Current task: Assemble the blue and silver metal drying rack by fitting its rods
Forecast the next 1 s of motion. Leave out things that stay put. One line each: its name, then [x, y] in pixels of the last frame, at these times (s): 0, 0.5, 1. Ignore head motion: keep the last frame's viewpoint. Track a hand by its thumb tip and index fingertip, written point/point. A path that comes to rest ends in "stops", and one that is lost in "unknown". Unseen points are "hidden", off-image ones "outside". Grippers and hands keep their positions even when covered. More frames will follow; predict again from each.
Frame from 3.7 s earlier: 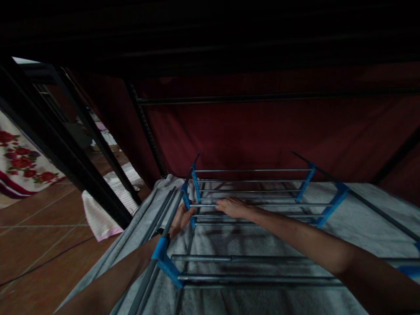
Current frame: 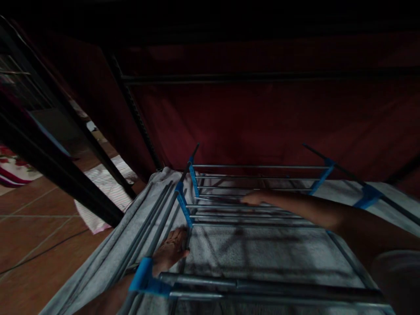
silver metal rod: hidden [237, 172] [277, 198]

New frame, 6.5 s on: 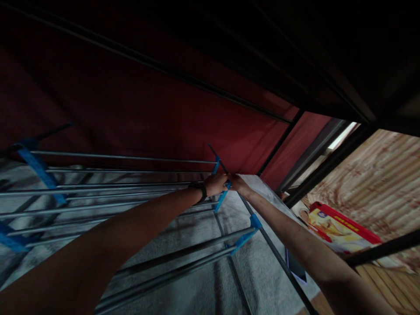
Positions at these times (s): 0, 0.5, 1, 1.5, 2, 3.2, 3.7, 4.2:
blue and silver drying rack: [138, 217] [138, 219] [137, 220] [141, 220] [140, 223] [151, 240] [143, 257] [129, 288]
silver metal rod: [131, 191] [130, 190] [130, 189] [133, 187] [132, 189] [139, 192] [102, 224] [102, 224]
left hand: [226, 188]/[227, 185] [216, 188]/[217, 188] [217, 187]/[217, 188] [219, 186]/[216, 189] [219, 186]/[217, 191] [208, 190]/[208, 192] [129, 179]/[143, 167] outside

